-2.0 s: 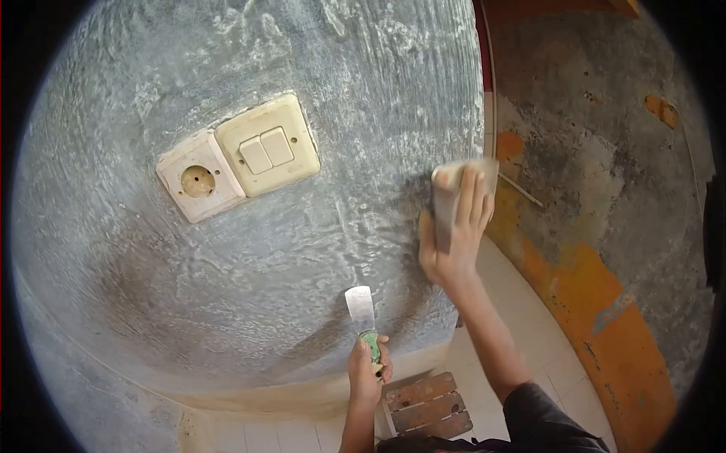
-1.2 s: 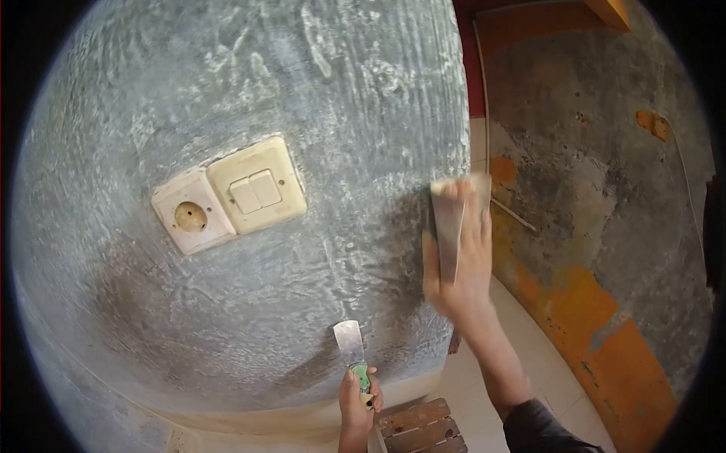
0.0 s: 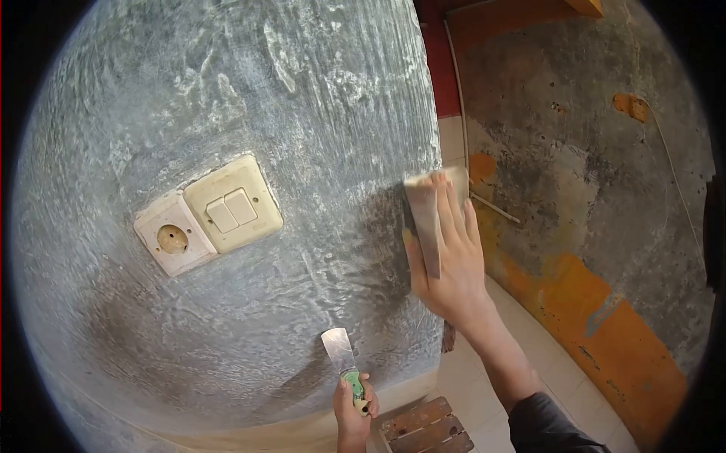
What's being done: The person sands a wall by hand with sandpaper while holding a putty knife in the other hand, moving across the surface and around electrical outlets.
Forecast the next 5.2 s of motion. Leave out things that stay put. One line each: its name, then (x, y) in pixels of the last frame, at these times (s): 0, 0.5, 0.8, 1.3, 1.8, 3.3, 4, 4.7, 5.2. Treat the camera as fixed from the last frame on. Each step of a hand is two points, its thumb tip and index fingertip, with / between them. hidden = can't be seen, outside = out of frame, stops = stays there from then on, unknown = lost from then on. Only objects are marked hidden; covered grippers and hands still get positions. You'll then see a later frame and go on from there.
folded sheet of sandpaper: (432, 208) (411, 219) (387, 232) (333, 262) (219, 338) (127, 314) (89, 319) (97, 339) (92, 329)
putty knife with green handle: (348, 371) (336, 369) (309, 384) (247, 395) (203, 400) (184, 398) (150, 400) stops
left hand: (338, 380)/(364, 377) (328, 380)/(352, 371) (302, 392)/(325, 384) (236, 404)/(262, 399) (193, 405)/(218, 404) (180, 404)/(197, 400) (145, 405)/(161, 406) (142, 405)/(153, 416) (147, 411)/(155, 409)
right hand: (415, 239)/(432, 185) (380, 243)/(401, 194) (363, 255)/(378, 209) (308, 282)/(331, 243) (223, 349)/(197, 329) (139, 320)/(111, 300) (98, 332)/(80, 311) (104, 347)/(88, 326) (98, 338)/(84, 316)

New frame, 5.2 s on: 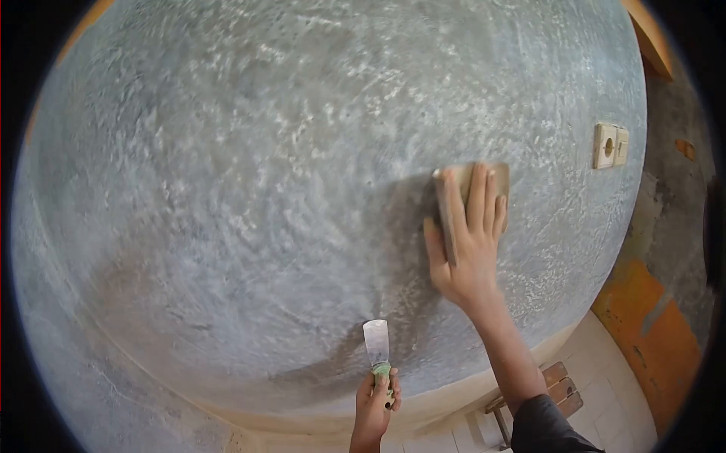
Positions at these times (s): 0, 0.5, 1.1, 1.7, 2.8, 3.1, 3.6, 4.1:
folded sheet of sandpaper: (470, 202) (408, 253) (284, 277) (277, 331) (257, 341) (180, 279) (161, 301) (157, 297)
putty knife with green handle: (380, 365) (322, 379) (234, 373) (239, 370) (216, 372) (189, 368) (170, 372) (164, 372)
left hand: (381, 375)/(392, 369) (319, 390)/(338, 383) (227, 378)/(247, 379) (232, 374)/(254, 378) (210, 379)/(228, 379) (182, 374)/(199, 376) (163, 376)/(178, 381) (158, 377)/(172, 379)
right hand: (428, 230)/(444, 181) (398, 275)/(379, 245) (270, 287)/(267, 255) (288, 319)/(293, 286) (248, 346)/(252, 323) (181, 293)/(174, 265) (161, 311)/(157, 290) (162, 306)/(152, 283)

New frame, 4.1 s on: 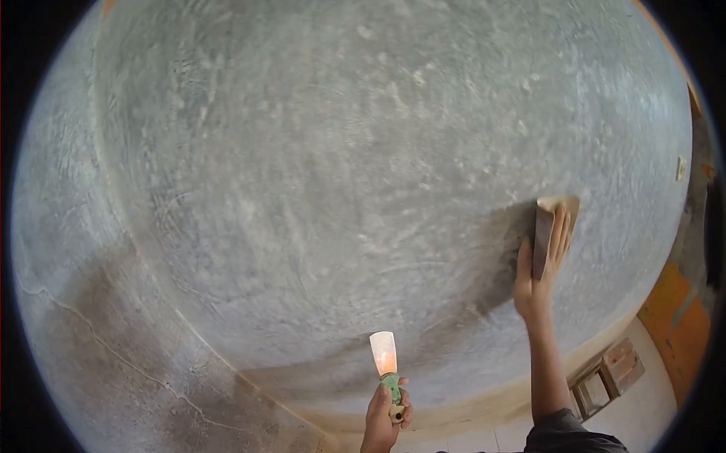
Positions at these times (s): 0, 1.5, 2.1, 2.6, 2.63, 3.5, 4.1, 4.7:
folded sheet of sandpaper: (552, 229) (207, 318) (319, 333) (335, 335) (332, 342) (322, 366) (320, 343) (315, 342)
putty knife with green handle: (389, 376) (218, 362) (213, 364) (266, 372) (267, 372) (260, 365) stops
left hand: (383, 388)/(404, 382) (207, 369)/(229, 371) (209, 369)/(228, 369) (255, 378)/(275, 384) (256, 377)/(275, 383) (249, 371)/(270, 377) stops
right hand: (507, 251)/(533, 213) (220, 327)/(198, 303) (287, 339)/(303, 319) (307, 336)/(328, 319) (303, 350)/(319, 333) (302, 367)/(320, 354) (292, 353)/(306, 335) (296, 346)/(311, 329)

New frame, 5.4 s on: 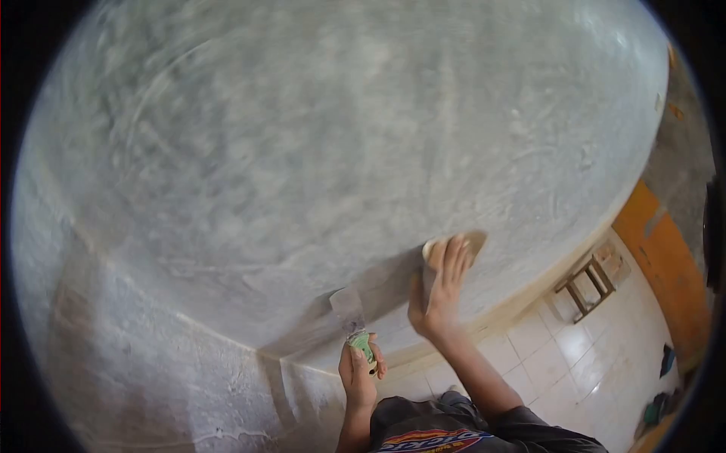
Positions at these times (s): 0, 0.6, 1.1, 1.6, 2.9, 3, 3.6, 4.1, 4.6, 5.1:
folded sheet of sandpaper: (450, 258) (422, 251) (411, 270) (428, 243) (373, 268) (379, 274) (424, 239) (511, 209) (502, 226) (528, 254)
putty knife with green handle: (356, 334) (352, 331) (340, 335) (350, 332) (347, 333) (349, 332) (366, 319) (429, 272) (450, 272) (515, 256)
left hand: (354, 349)/(371, 339) (355, 346)/(374, 330) (339, 351)/(357, 335) (352, 348)/(368, 334) (349, 348)/(364, 332) (348, 349)/(363, 333) (364, 336)/(380, 320) (428, 285)/(438, 281) (448, 278)/(454, 284) (515, 258)/(516, 274)
right hand: (416, 278)/(440, 243) (405, 284)/(405, 228) (391, 297)/(397, 251) (398, 276)/(414, 228) (364, 303)/(354, 246) (370, 307)/(361, 254) (399, 279)/(405, 224) (474, 223)/(505, 189) (472, 236)/(500, 208) (514, 254)/(536, 244)

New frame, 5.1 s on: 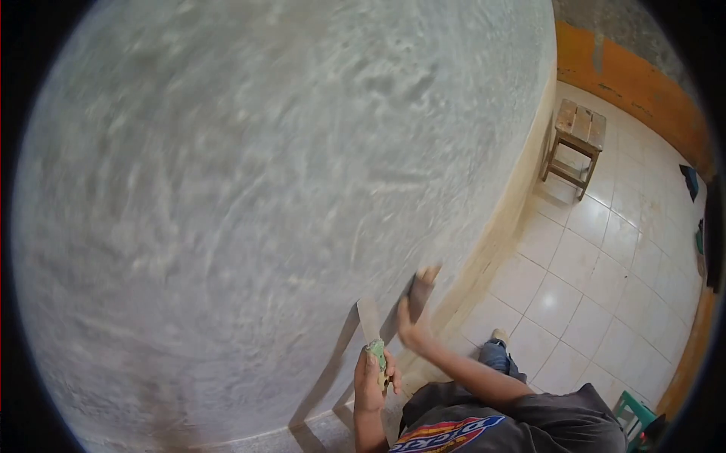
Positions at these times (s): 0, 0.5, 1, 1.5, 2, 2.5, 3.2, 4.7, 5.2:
folded sheet of sandpaper: (422, 290) (442, 279) (471, 242) (509, 177) (526, 146) (528, 138) (542, 95) (546, 71) (554, 54)
putty knife with green handle: (374, 344) (409, 311) (426, 291) (477, 213) (508, 172) (514, 148) (533, 103) (545, 66) (553, 53)
left hand: (368, 355)/(387, 355) (399, 318)/(417, 323) (419, 298)/(435, 305) (480, 216)/(487, 228) (511, 174)/(516, 186) (518, 149)/(522, 161) (536, 103)/(541, 114) (547, 65)/(551, 73) (555, 52)/(559, 59)
right hand: (405, 300)/(427, 273) (432, 282)/(443, 264) (459, 245)/(465, 233) (501, 177)/(498, 176) (519, 149)/(513, 151) (521, 138)/(519, 139) (538, 94)/(532, 98) (543, 69)/(544, 69) (551, 50)/(547, 55)

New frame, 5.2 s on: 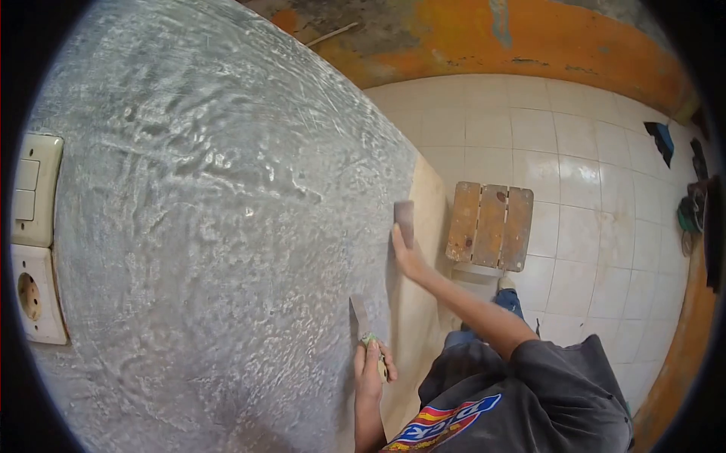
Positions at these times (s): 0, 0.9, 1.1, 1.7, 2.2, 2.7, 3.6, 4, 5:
folded sheet of sandpaper: (404, 222) (406, 165) (400, 167) (350, 106) (347, 148) (322, 150) (181, 281) (129, 295) (137, 371)
putty knife with green handle: (368, 339) (374, 264) (380, 239) (339, 194) (311, 237) (288, 276) (273, 403) (275, 436) (289, 435)
left hand: (370, 343)/(381, 347) (377, 267)/(390, 272) (382, 244)/(395, 248) (340, 200)/(353, 184) (319, 251)/(330, 225) (291, 289)/(305, 253) (275, 421)/(286, 388) (280, 450)/(286, 424) (294, 448)/(307, 427)
right hand: (393, 234)/(393, 222) (395, 173)/(401, 174) (393, 173)/(397, 163) (354, 142)/(330, 105) (361, 182)/(327, 158) (339, 182)/(297, 168) (216, 305)/(157, 295) (180, 346)/(128, 338) (188, 398)/(134, 391)

